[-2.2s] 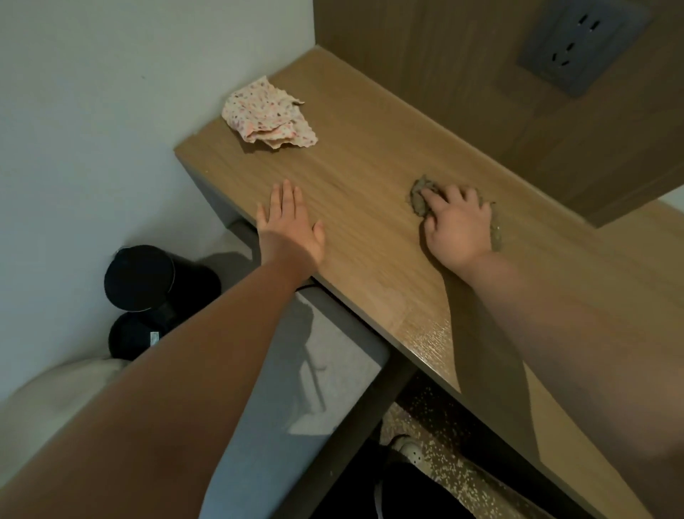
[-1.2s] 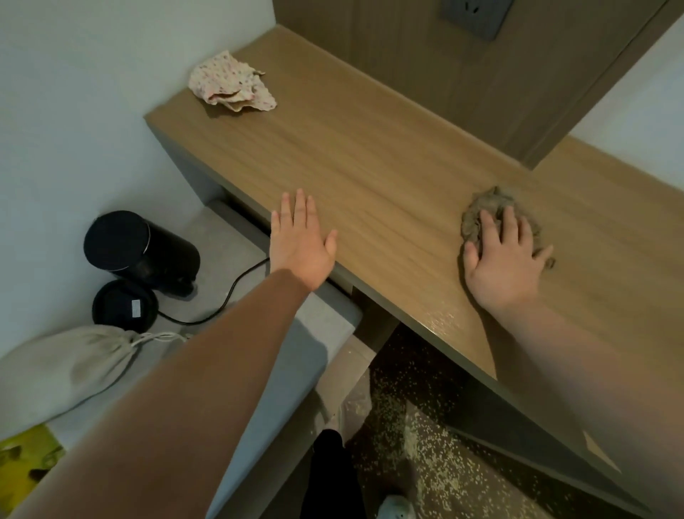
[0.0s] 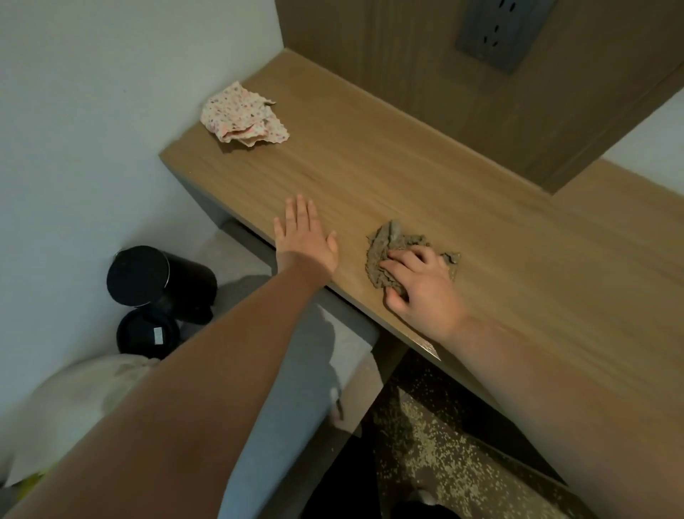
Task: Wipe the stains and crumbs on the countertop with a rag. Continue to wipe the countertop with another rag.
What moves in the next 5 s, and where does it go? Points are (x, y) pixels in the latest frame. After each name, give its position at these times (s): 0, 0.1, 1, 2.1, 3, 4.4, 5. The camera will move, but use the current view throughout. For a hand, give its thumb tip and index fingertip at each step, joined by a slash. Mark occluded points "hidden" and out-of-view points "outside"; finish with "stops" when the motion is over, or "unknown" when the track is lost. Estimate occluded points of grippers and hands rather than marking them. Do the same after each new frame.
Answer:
gray-brown rag: (401, 255) (420, 275) (573, 250) (586, 279) (533, 311) (495, 277) (311, 66)
left hand: (327, 229)/(303, 198) (354, 246)/(333, 214) (443, 280)/(427, 242) (440, 282)/(426, 243) (440, 281)/(428, 242) (442, 260)/(441, 248) (255, 95)/(254, 88)
right hand: (389, 295)/(385, 268) (411, 323)/(405, 295) (552, 253)/(582, 237) (577, 297)/(607, 256) (516, 326)/(510, 291) (497, 276)/(506, 245) (289, 72)/(296, 43)

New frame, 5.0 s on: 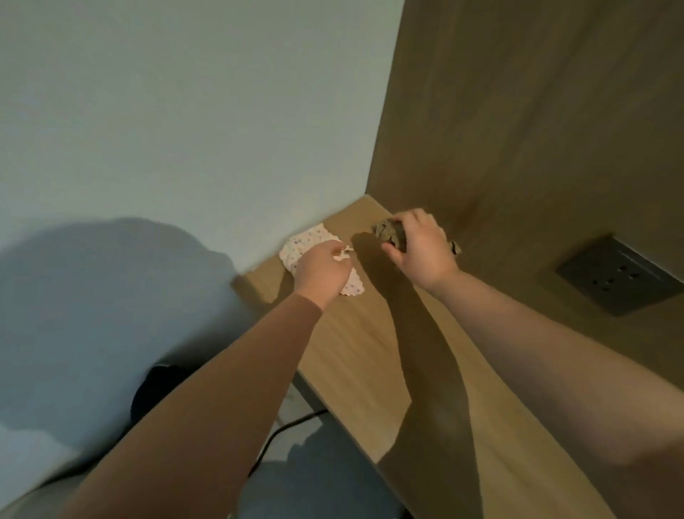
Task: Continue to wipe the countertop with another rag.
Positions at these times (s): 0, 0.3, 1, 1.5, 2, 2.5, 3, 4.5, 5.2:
pink-dotted white rag: (318, 255) (325, 265) (418, 380) (411, 374) (457, 296) (407, 335) (287, 285) (469, 507) outside
left hand: (346, 257)/(343, 244) (318, 283)/(311, 257) (386, 376)/(376, 356) (346, 353)/(333, 317) (343, 353)/(329, 316) (342, 358)/(329, 320) (307, 357)/(275, 329) (414, 404)/(394, 363) (457, 444)/(443, 397)
right hand: (383, 243)/(393, 216) (362, 256)/(375, 219) (423, 362)/(436, 367) (391, 391)/(383, 353) (435, 295)/(440, 272) (393, 344)/(382, 311) (283, 298)/(263, 297) outside/(436, 503) outside/(579, 480)

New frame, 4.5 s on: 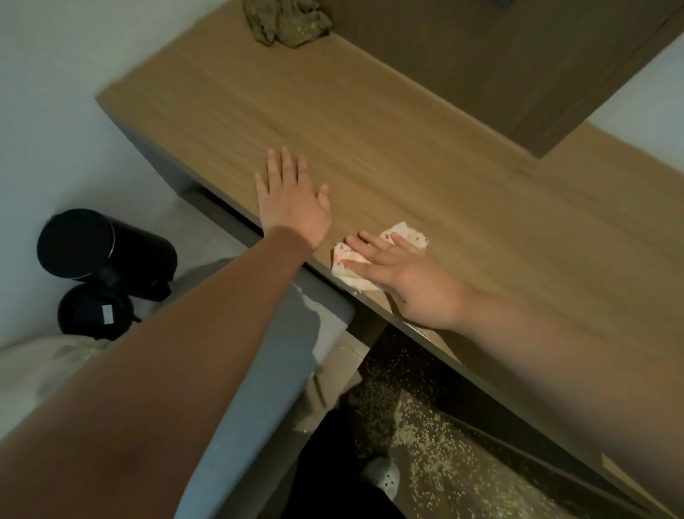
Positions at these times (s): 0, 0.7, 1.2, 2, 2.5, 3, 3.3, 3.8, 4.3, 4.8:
pink-dotted white rag: (377, 257) (506, 242) (485, 298) (478, 214) (392, 112) (523, 217) (523, 222) (495, 206) (451, 296) (457, 279)
left hand: (319, 182)/(297, 152) (365, 209)/(349, 172) (366, 209)/(351, 169) (367, 210)/(353, 166) (368, 208)/(349, 167) (365, 209)/(349, 167) (365, 209)/(348, 168) (367, 207)/(350, 167) (362, 210)/(349, 169) (369, 208)/(356, 168)
right hand: (387, 279)/(339, 251) (481, 254)/(482, 218) (446, 301)/(429, 258) (444, 204)/(447, 168) (365, 107)/(368, 80) (490, 207)/(499, 173) (489, 220)/(488, 187) (469, 213)/(463, 178) (422, 312)/(408, 276) (427, 291)/(415, 246)

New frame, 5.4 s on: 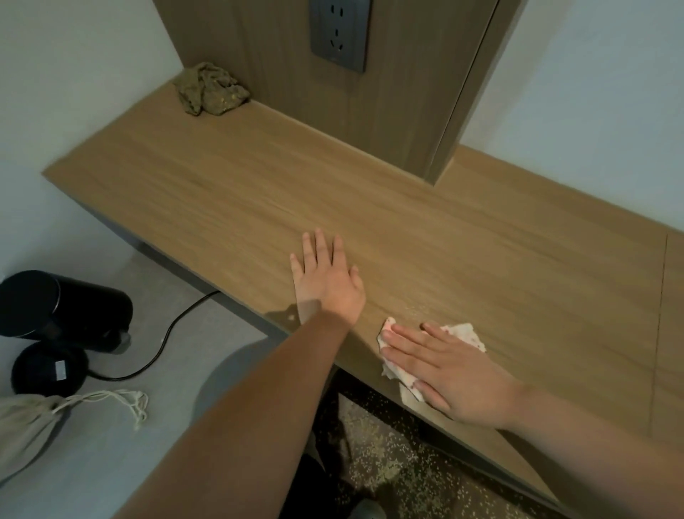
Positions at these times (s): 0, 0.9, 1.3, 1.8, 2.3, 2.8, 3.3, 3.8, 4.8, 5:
pink-dotted white rag: (427, 353) (446, 246) (508, 207) (547, 252) (442, 313) (552, 354) (597, 408) (623, 455) (561, 332) (489, 382)
left hand: (349, 259)/(332, 227) (351, 261)/(336, 225) (351, 261)/(336, 224) (369, 267)/(359, 231) (366, 265)/(360, 233) (369, 270)/(362, 238) (411, 318)/(411, 278) (433, 337)/(438, 294) (415, 309)/(405, 265) (418, 308)/(410, 263)
right hand: (409, 374)/(383, 344) (433, 258)/(419, 223) (491, 209)/(483, 188) (543, 284)/(542, 226) (428, 335)/(402, 285) (527, 355)/(525, 310) (578, 421)/(588, 377) (599, 494)/(603, 435) (530, 296)/(560, 278) (442, 375)/(446, 329)

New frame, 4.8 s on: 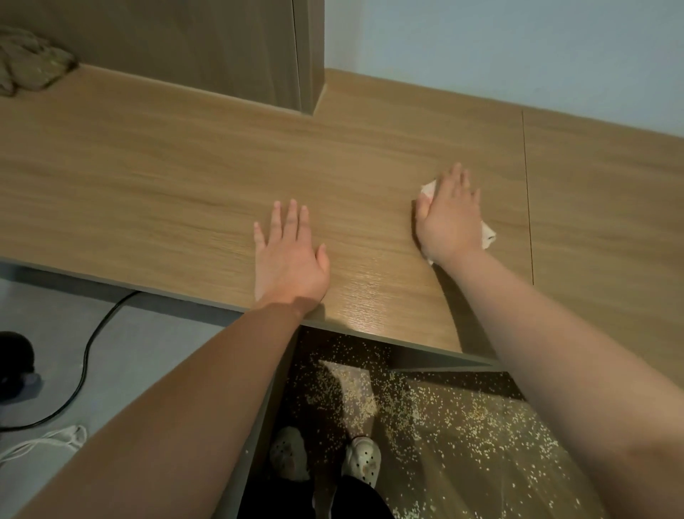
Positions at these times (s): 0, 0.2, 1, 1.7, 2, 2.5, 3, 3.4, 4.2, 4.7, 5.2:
pink-dotted white rag: (454, 220) (401, 281) (498, 231) (445, 253) (470, 218) (456, 195) (409, 282) (401, 250) (444, 159) (358, 89) (401, 139)
left hand: (320, 238)/(300, 199) (321, 236)/(304, 196) (319, 239)/(307, 202) (317, 238)/(306, 202) (322, 238)/(309, 199) (319, 237)/(308, 198) (310, 232)/(302, 199) (317, 238)/(307, 199) (325, 158)/(297, 130) (329, 160)/(302, 131) (329, 164)/(308, 131)
right hand: (421, 195)/(444, 173) (358, 288)/(355, 249) (482, 205)/(499, 184) (401, 239)/(413, 206) (436, 202)/(442, 177) (428, 179)/(434, 157) (394, 304)/(362, 288) (375, 264)/(362, 231) (418, 149)/(424, 133) (338, 95)/(331, 73) (375, 143)/(380, 121)

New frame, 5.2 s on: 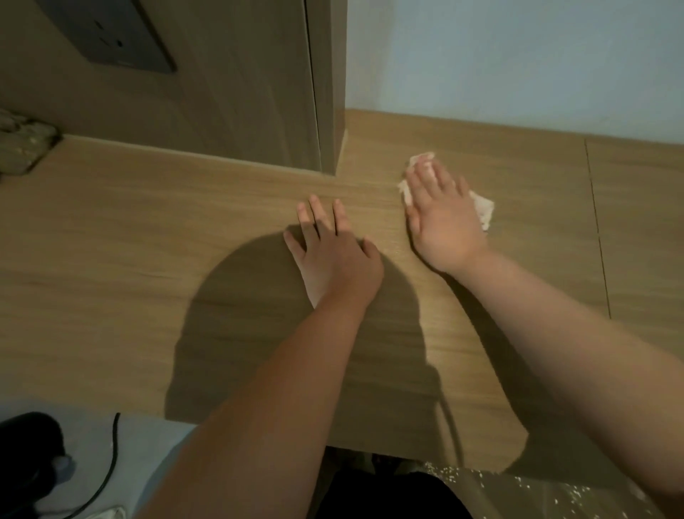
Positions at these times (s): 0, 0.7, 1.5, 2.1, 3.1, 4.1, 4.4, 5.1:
pink-dotted white rag: (442, 196) (542, 211) (646, 297) (650, 361) (590, 194) outside (633, 330) (650, 354)
left hand: (360, 234)/(331, 195) (363, 233)/(339, 193) (484, 272)/(470, 230) (522, 263)/(487, 226) stops
right hand: (412, 204)/(414, 171) (510, 204)/(522, 173) (612, 306)/(592, 263) (624, 381)/(594, 337) (563, 201)/(552, 168) (660, 202)/(662, 170) (616, 357)/(576, 324) (641, 373)/(597, 343)

